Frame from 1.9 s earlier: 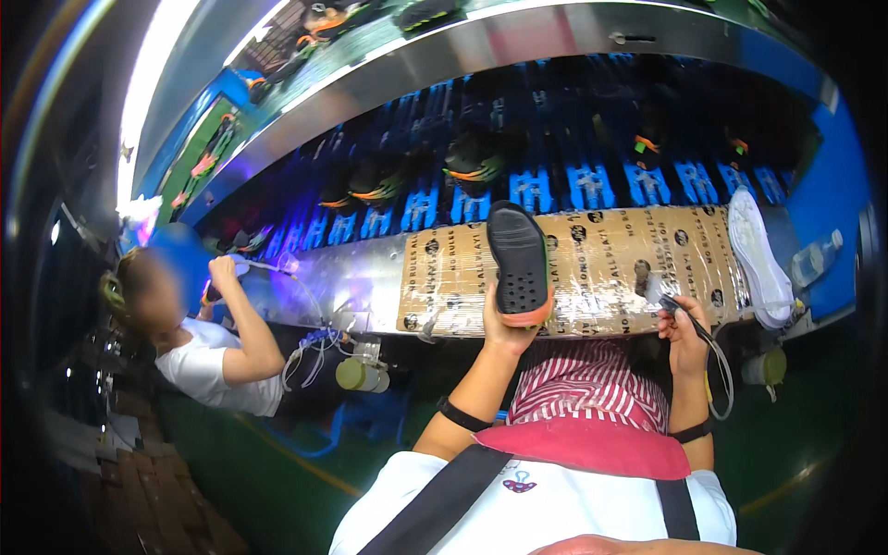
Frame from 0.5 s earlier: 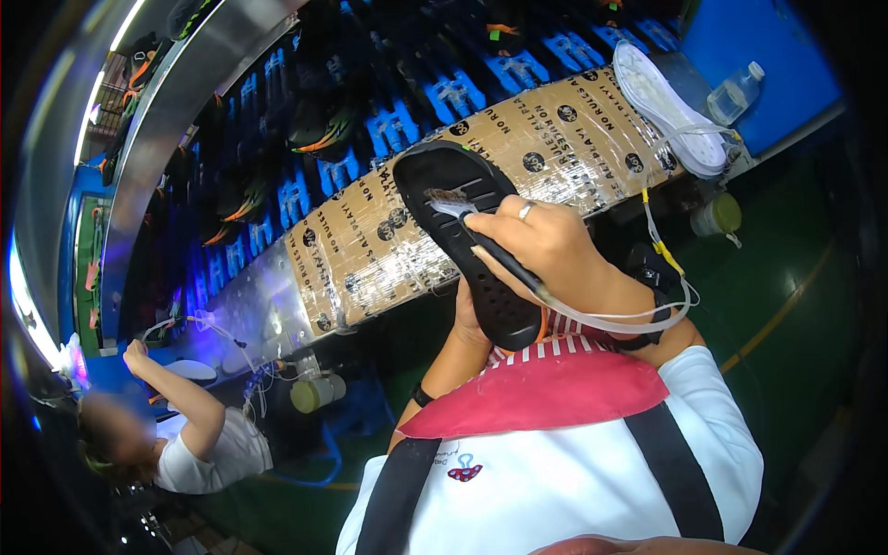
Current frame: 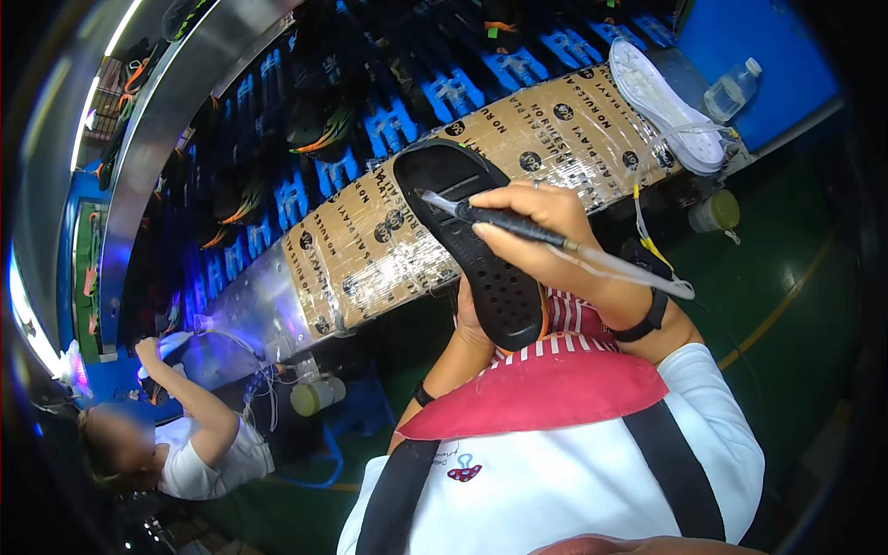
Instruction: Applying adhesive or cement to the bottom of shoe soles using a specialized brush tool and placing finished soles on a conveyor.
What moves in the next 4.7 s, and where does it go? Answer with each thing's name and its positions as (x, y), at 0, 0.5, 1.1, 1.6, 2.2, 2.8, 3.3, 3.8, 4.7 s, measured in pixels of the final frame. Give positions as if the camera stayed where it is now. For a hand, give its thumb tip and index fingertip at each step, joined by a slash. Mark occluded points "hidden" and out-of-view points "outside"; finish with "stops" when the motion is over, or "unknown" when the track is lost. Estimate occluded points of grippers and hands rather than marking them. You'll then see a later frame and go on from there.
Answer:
black shoe sole with orange and green rim: (469, 240) (483, 237) (468, 220) (450, 214) (424, 209) (402, 205) (389, 204) (378, 207) (448, 195)
black glue brush with feed tube: (497, 221) (503, 209) (480, 266) (487, 291) (501, 261) (490, 301) (497, 305) (506, 310) (512, 306)
left hand: (468, 255)/(504, 235) (474, 258)/(509, 236) (450, 260)/(494, 236) (440, 253)/(481, 236) (417, 249)/(457, 220) (397, 242)/(439, 207) (383, 249)/(432, 207) (369, 255)/(424, 212) (404, 243)/(444, 220)
right hand: (484, 233)/(478, 204) (490, 216)/(485, 191) (483, 276)/(472, 254) (484, 296)/(472, 272) (491, 279)/(484, 251) (485, 314)/(473, 287) (491, 321)/(479, 297) (500, 328)/(485, 305) (509, 324)/(493, 301)

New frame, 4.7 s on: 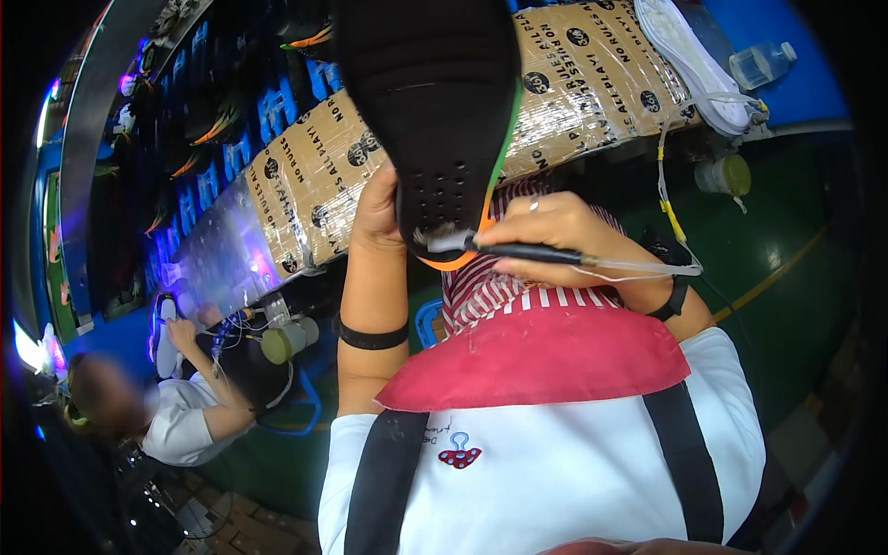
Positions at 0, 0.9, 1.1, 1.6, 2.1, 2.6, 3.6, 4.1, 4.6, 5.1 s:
black shoe sole with orange and green rim: (437, 111) (534, 159) (529, 158) (366, 90) (433, 163) (460, 159) (466, 178) (470, 158) (456, 150) (461, 161)
black glue brush with feed tube: (511, 248) (512, 269) (509, 262) (536, 159) (543, 109) (518, 105) (484, 130) (460, 160) (468, 159) (482, 116)
left hand: (380, 168)/(430, 141) (470, 162)/(498, 165) (469, 165)/(497, 168) (358, 141)/(389, 106) (380, 194)/(452, 153) (411, 202)/(479, 163) (418, 213)/(466, 176) (418, 205)/(467, 162) (406, 205)/(454, 164) (415, 206)/(457, 159)
right hand: (505, 269)/(488, 242) (516, 283)/(497, 264) (519, 284)/(501, 265) (550, 182)/(533, 148) (547, 118)/(533, 94) (506, 106)/(505, 86) (472, 138)/(470, 112) (455, 161)/(453, 136) (460, 170)/(459, 139) (469, 126)/(468, 99)

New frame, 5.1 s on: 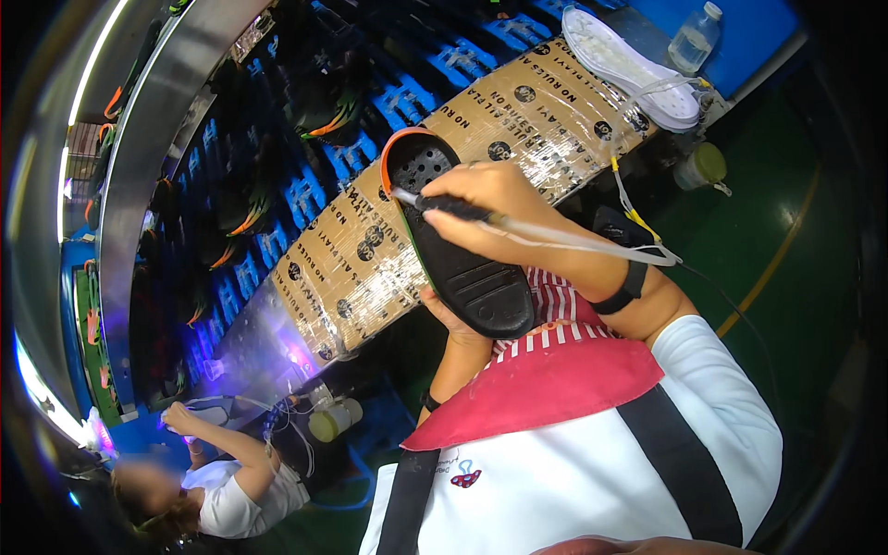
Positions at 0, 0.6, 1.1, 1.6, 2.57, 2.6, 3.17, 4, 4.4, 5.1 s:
black shoe sole with orange and green rim: (452, 239) (452, 238) (451, 238) (450, 225) (409, 206) (402, 206) (390, 218) (363, 216) (390, 216) (483, 224)
black glue brush with feed tube: (447, 205) (456, 201) (459, 211) (449, 234) (446, 292) (448, 289) (471, 261) (472, 306) (488, 313) (488, 314)
left hand: (421, 287)/(450, 237) (422, 284)/(453, 236) (419, 286)/(451, 236) (420, 277)/(449, 231) (397, 255)/(434, 202) (391, 258)/(429, 202) (373, 277)/(412, 204) (341, 282)/(397, 204) (335, 282)/(404, 201) (398, 237)/(436, 219)
right hand: (438, 217)/(433, 194) (449, 216)/(439, 193) (451, 223)/(441, 198) (444, 240)/(440, 219) (444, 296)/(430, 273) (447, 297)/(430, 272) (464, 282)/(454, 260) (474, 329)/(455, 308) (492, 334)/(471, 315) (493, 334)/(472, 322)

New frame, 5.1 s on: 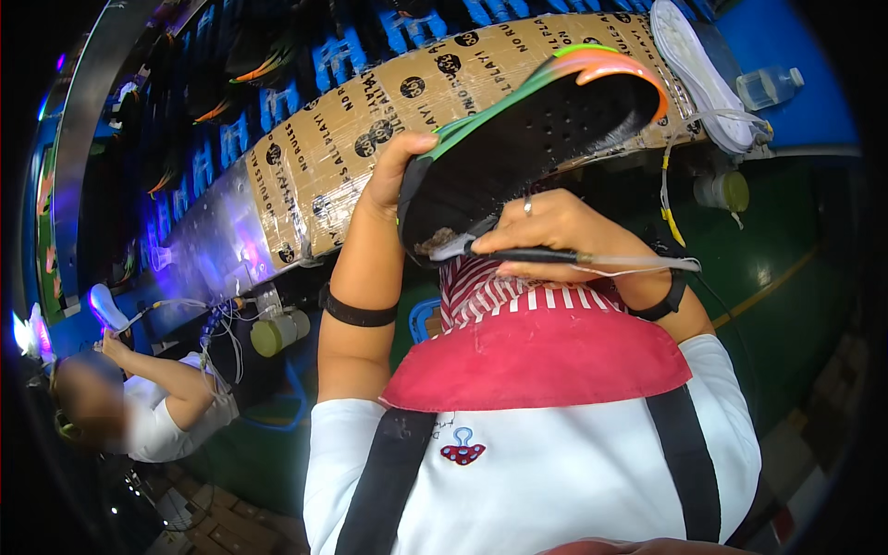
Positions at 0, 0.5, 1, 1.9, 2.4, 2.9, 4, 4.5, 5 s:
black shoe sole with orange and green rim: (520, 153) (511, 189) (492, 196) (451, 181) (457, 184) (477, 170) (429, 144) (431, 136) (440, 133)
black glue brush with feed tube: (506, 253) (516, 273) (513, 255) (581, 83) (569, 84) (560, 86) (484, 188) (560, 128) (556, 150)
left hand: (419, 136)/(467, 130) (454, 146)/(476, 167) (447, 151)/(463, 170) (397, 183)/(466, 153) (411, 184)/(469, 161) (414, 193)/(485, 156) (378, 186)/(421, 155) (365, 166)/(413, 128) (360, 141)/(415, 112)
right hand: (506, 277)/(486, 256) (517, 286)/(495, 271) (516, 278)/(497, 261) (599, 84)/(572, 63) (580, 79)/(557, 66) (541, 71)/(527, 68) (481, 207)/(472, 177) (555, 139)/(538, 111) (565, 171)/(547, 138)

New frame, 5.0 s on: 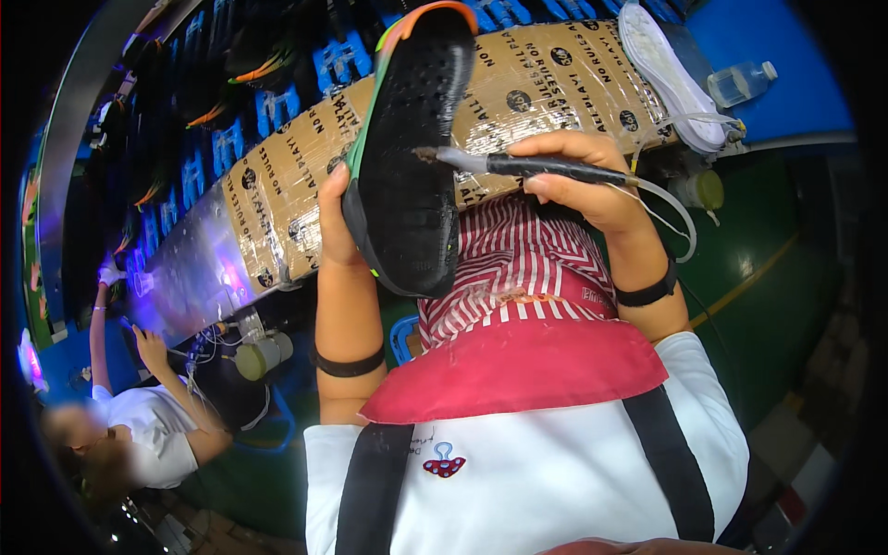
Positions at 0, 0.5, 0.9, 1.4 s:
black shoe sole with orange and green rim: (409, 153) (445, 161) (471, 173) (483, 197)
black glue brush with feed tube: (524, 165) (518, 220) (493, 270) (507, 281)
left hand: (331, 164)/(384, 133) (329, 181)/(393, 140) (377, 167)/(429, 145) (428, 160)/(453, 168)
right hand: (534, 186)/(515, 153) (530, 243)/(511, 212) (504, 283)/(481, 268) (511, 306)/(486, 294)

